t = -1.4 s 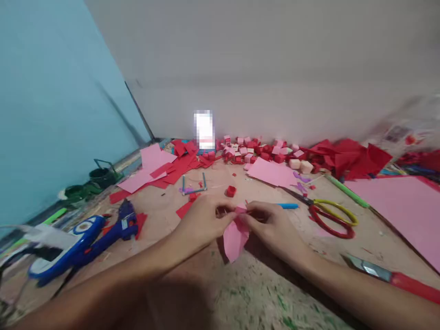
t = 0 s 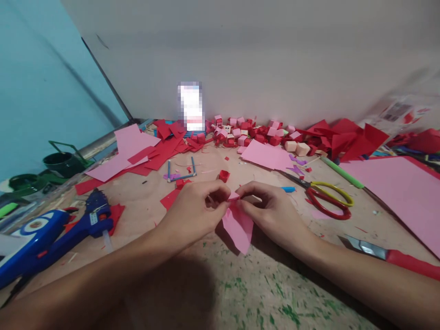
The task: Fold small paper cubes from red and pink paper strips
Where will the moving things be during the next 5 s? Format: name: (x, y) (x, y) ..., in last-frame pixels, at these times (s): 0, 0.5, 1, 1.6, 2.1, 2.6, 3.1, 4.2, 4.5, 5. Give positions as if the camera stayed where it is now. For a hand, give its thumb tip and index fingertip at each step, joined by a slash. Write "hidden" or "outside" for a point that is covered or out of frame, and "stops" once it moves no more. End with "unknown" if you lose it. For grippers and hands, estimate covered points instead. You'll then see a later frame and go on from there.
pink folded paper box: (238, 224) (235, 223) (236, 226) (236, 226) (234, 225) (235, 228) (231, 228) (244, 184) (238, 184) (234, 183)
left hand: (226, 203)/(234, 206) (230, 204)/(233, 211) (228, 204)/(235, 208) (225, 204)/(228, 212) (226, 203)/(229, 212) (224, 204)/(223, 210) (224, 203)/(227, 207) (245, 198)/(227, 206) (233, 192)/(233, 195) (232, 189)/(231, 191)
right hand: (236, 203)/(232, 203) (239, 203)/(235, 209) (245, 208)/(232, 214) (239, 208)/(233, 208) (235, 204)/(231, 214) (237, 206)/(232, 215) (240, 206)/(237, 218) (245, 189)/(258, 189) (240, 188)/(250, 193) (239, 197)/(246, 188)

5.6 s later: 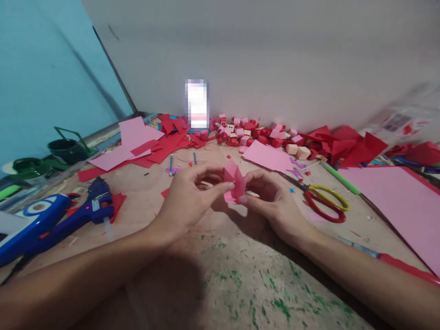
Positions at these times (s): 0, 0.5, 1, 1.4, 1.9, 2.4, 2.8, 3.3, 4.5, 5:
pink folded paper box: (234, 182) (242, 196) (245, 195) (235, 189) (232, 188) (237, 192) (235, 192) (235, 192) (233, 196) (233, 200)
left hand: (233, 184)/(232, 177) (239, 190)/(239, 193) (238, 195)/(242, 193) (227, 186)/(235, 187) (229, 186)/(235, 189) (236, 190)/(240, 191) (233, 190)/(238, 193) (231, 189)/(235, 194) (228, 191)/(235, 192) (230, 192)/(237, 196)
right hand: (238, 199)/(245, 188) (235, 193)/(235, 197) (237, 192)/(238, 195) (240, 189)/(242, 187) (237, 193)/(238, 192) (236, 197)/(235, 199) (234, 197)/(233, 196) (239, 189)/(240, 192) (237, 191)/(237, 190) (234, 196)/(236, 197)

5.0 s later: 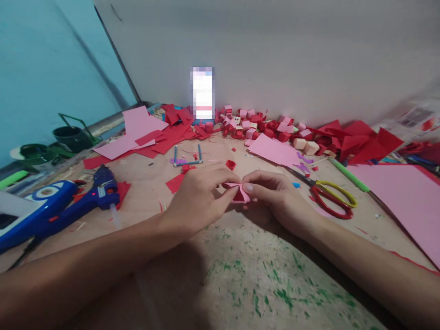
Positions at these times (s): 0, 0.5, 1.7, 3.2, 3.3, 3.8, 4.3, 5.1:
pink folded paper box: (239, 192) (240, 191) (247, 188) (237, 195) (240, 195) (238, 198) (242, 191) (244, 179)
left hand: (236, 184)/(243, 188) (232, 181)/(244, 186) (245, 192)/(246, 192) (233, 184)/(239, 192) (234, 186)/(238, 191) (235, 186)/(239, 197) (236, 182)/(240, 183) (243, 185)/(246, 186)
right hand: (241, 187)/(242, 189) (245, 187)/(239, 182) (250, 179)/(248, 179) (239, 191)/(237, 190) (240, 190)/(237, 190) (240, 193)/(238, 191) (244, 185)/(238, 184) (246, 187)/(243, 171)

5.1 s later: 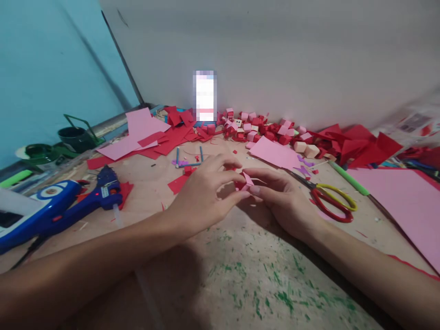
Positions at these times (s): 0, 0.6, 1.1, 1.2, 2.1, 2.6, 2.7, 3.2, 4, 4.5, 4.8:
pink folded paper box: (245, 182) (245, 179) (245, 183) (246, 185) (249, 197) (248, 196) (248, 196) (245, 193) (244, 180) stops
left hand: (245, 187)/(248, 188) (244, 187)/(247, 173) (242, 188)/(246, 177) (242, 189)/(247, 180) (247, 201)/(249, 200) (249, 199)/(246, 194) (248, 198)/(245, 194) (246, 194)/(246, 192) (241, 190)/(245, 173) (237, 189)/(242, 172) (237, 187)/(242, 174)
right hand: (248, 189)/(245, 173) (246, 186)/(245, 175) (248, 184)/(243, 175) (247, 184)/(240, 178) (249, 196)/(239, 207) (249, 195)/(250, 212) (249, 196)/(250, 212) (247, 194)/(247, 210) (248, 181)/(243, 176) stops

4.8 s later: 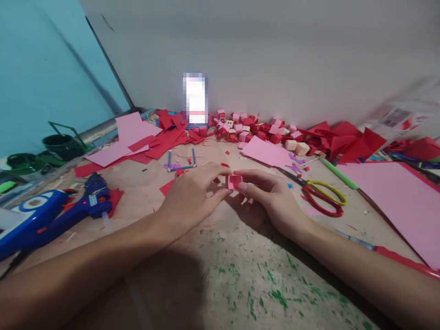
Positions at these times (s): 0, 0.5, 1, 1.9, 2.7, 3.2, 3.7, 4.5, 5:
pink folded paper box: (234, 182) (234, 180) (235, 181) (234, 179) (212, 193) stops
small red paper box: (223, 168) (223, 168) (223, 168) (223, 168) (223, 168) (220, 164) (233, 182) (233, 181) (235, 192)
left hand: (228, 188)/(233, 175) (229, 187)/(235, 177) (233, 188)/(236, 183) (233, 188)/(234, 184) (209, 200)/(209, 191) (210, 183)/(212, 175) (227, 187)/(235, 182) (235, 182)/(237, 183) (235, 198)/(241, 191)
right hand: (236, 185)/(231, 177) (233, 190)/(230, 181) (230, 191)/(231, 183) (233, 188)/(230, 180) (239, 182)/(234, 174) (221, 169)/(218, 172) (231, 191)/(228, 194) (239, 182)/(235, 186) (237, 193)/(235, 203)

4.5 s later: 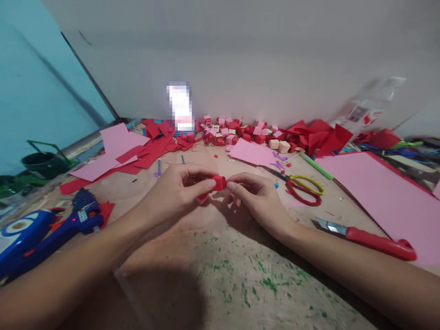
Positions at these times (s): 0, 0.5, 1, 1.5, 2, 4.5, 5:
small red paper box: (219, 183) (222, 194) (224, 199) (225, 198) (227, 201) (227, 192) (226, 192)
left hand: (220, 184)/(223, 185) (223, 199)/(227, 192) (225, 203)/(230, 201) stops
right hand: (225, 184)/(222, 188) (225, 194)/(223, 204) (224, 199)/(224, 212) (223, 200)/(224, 212) (228, 201)/(229, 215) (228, 192)/(223, 201) (228, 193)/(223, 202)

